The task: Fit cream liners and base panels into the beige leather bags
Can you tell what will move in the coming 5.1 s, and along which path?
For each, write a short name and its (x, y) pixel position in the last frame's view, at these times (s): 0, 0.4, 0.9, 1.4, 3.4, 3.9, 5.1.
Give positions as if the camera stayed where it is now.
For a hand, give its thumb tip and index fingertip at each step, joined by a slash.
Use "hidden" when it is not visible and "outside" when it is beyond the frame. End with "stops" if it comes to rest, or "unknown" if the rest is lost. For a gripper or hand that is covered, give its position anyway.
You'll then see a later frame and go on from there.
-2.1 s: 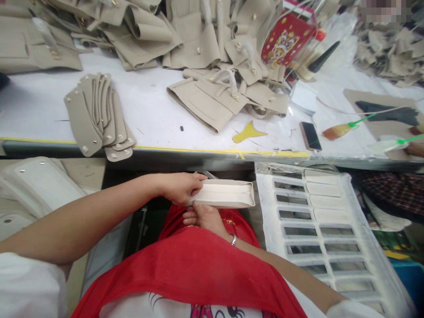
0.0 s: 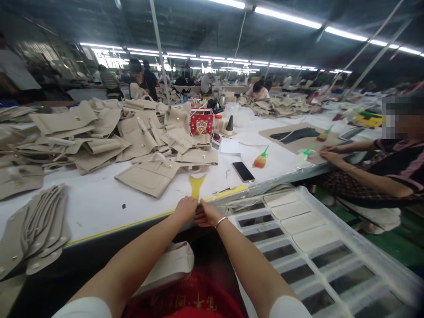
beige leather bag with cream liner: (163, 269) (163, 269) (163, 269) (151, 269) hidden (145, 267) (144, 268)
yellow plastic scraper: (196, 185) (198, 186) (203, 182) hidden (214, 230) (214, 268) (205, 284)
left hand: (194, 208)/(195, 205) (202, 200)/(196, 187) (203, 193)/(202, 191) (188, 226)/(189, 238) unknown
right hand: (201, 200)/(196, 213) (205, 196)/(196, 209) (208, 196)/(205, 205) unknown

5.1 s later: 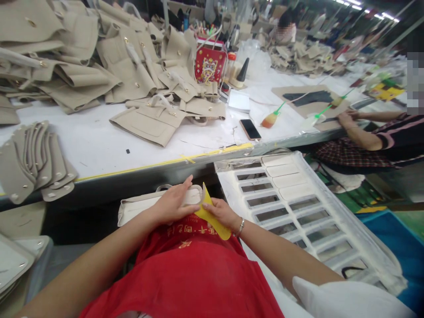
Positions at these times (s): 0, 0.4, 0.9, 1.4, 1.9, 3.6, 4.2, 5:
beige leather bag with cream liner: (156, 205) (165, 203) (153, 206) (153, 210) (162, 205) (169, 202) (161, 197) (159, 195)
yellow plastic scraper: (211, 215) (213, 213) (219, 177) (195, 172) (152, 180) (135, 192) (144, 189) (135, 171)
left hand: (197, 205)/(195, 179) (207, 188)/(200, 188) (194, 205)/(192, 186) (177, 205)/(176, 187) (99, 204)/(126, 194) (113, 206)/(129, 207) (117, 198)/(127, 191) (119, 191)/(130, 190)
right hand: (202, 204)/(202, 208) (205, 202)/(203, 209) (207, 177)/(207, 178) (188, 175)/(185, 176) (145, 177)/(149, 179) (107, 198)/(127, 194) (116, 193)/(140, 190) (114, 183)/(131, 178)

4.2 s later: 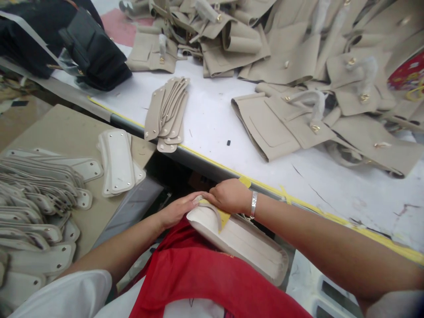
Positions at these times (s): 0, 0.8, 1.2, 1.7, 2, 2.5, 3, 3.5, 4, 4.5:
beige leather bag with cream liner: (237, 240) (237, 236) (238, 237) (227, 237) (225, 240) (232, 246) (225, 242) (233, 245) (234, 241) (239, 235)
yellow plastic scraper: (223, 208) (229, 184) (232, 202) (229, 212) (229, 213) (229, 218) (253, 238) (215, 249) (191, 229) (193, 229)
left hand: (198, 201)/(207, 193) (203, 195)/(210, 195) (206, 197)/(211, 195) (194, 203)/(204, 194) (200, 197)/(208, 197) (205, 205)/(208, 198) (190, 201)/(197, 200) (188, 193)/(209, 199) (180, 192)/(207, 196) (199, 194)/(209, 195)
right hand: (201, 196)/(217, 200) (205, 185)/(217, 183) (213, 192)/(219, 196) (208, 198)/(220, 201) (207, 198)/(220, 202) (211, 204)/(222, 210) (236, 245)/(240, 248) (210, 260)/(209, 261) (184, 237)/(185, 240) (191, 230)/(187, 234)

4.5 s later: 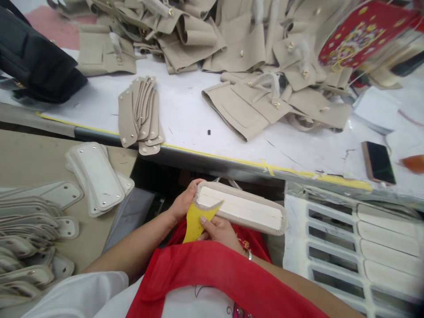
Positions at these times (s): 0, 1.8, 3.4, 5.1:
yellow plastic scraper: (198, 219) (314, 157) stops
right hand: (198, 216)/(195, 222) (340, 189)/(345, 181) (270, 236)/(260, 204) (267, 213)/(267, 188)

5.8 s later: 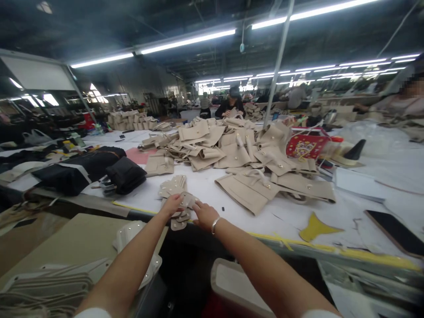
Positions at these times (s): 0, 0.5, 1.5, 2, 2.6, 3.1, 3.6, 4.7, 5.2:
beige studded base panel: (184, 200) (184, 183) (257, 290) (263, 293) (259, 292) (260, 291) (262, 291) (256, 290) (254, 288)
beige studded base panel: (174, 187) (179, 197) stops
left hand: (185, 195)/(186, 197) (184, 184)/(186, 182) (234, 275)/(227, 266) unknown
right hand: (196, 224)/(192, 208) (193, 212)/(200, 187) outside outside (322, 316)/outside (319, 314)/outside (308, 309)/outside (300, 307)/outside (298, 307)/outside

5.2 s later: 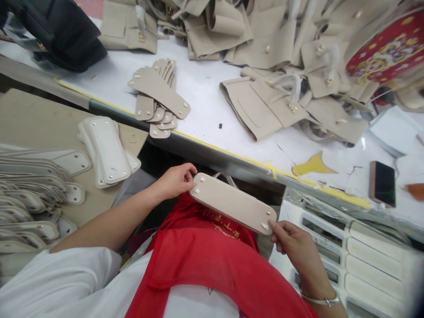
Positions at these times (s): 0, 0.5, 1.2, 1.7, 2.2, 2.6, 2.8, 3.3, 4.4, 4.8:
beige leather bag with cream liner: (233, 194) (236, 196) (231, 213) (230, 209) (220, 201) (222, 202) (222, 203) (224, 204) (228, 203) (240, 210)
beige studded base panel: (233, 202) (234, 204) (234, 204) (236, 206) (238, 204) (242, 207) (243, 209) (245, 209) (238, 204) (239, 205)
left hand: (195, 184)/(197, 177) (195, 183)/(209, 178) (197, 203)/(204, 188) (204, 206)/(210, 191) (265, 236)/(271, 222) (269, 238)/(273, 224) (269, 238)/(274, 226) (271, 238)/(278, 226) (217, 191)/(212, 180) (198, 184)/(192, 188)
right hand: (269, 221)/(273, 235) (271, 219)/(274, 234) (269, 220)/(274, 233) (274, 223)/(275, 235) (283, 227)/(281, 238) (283, 228)/(280, 240) (284, 229)/(281, 240) (283, 229)/(284, 239) (256, 229)/(269, 199) (197, 203)/(205, 175)

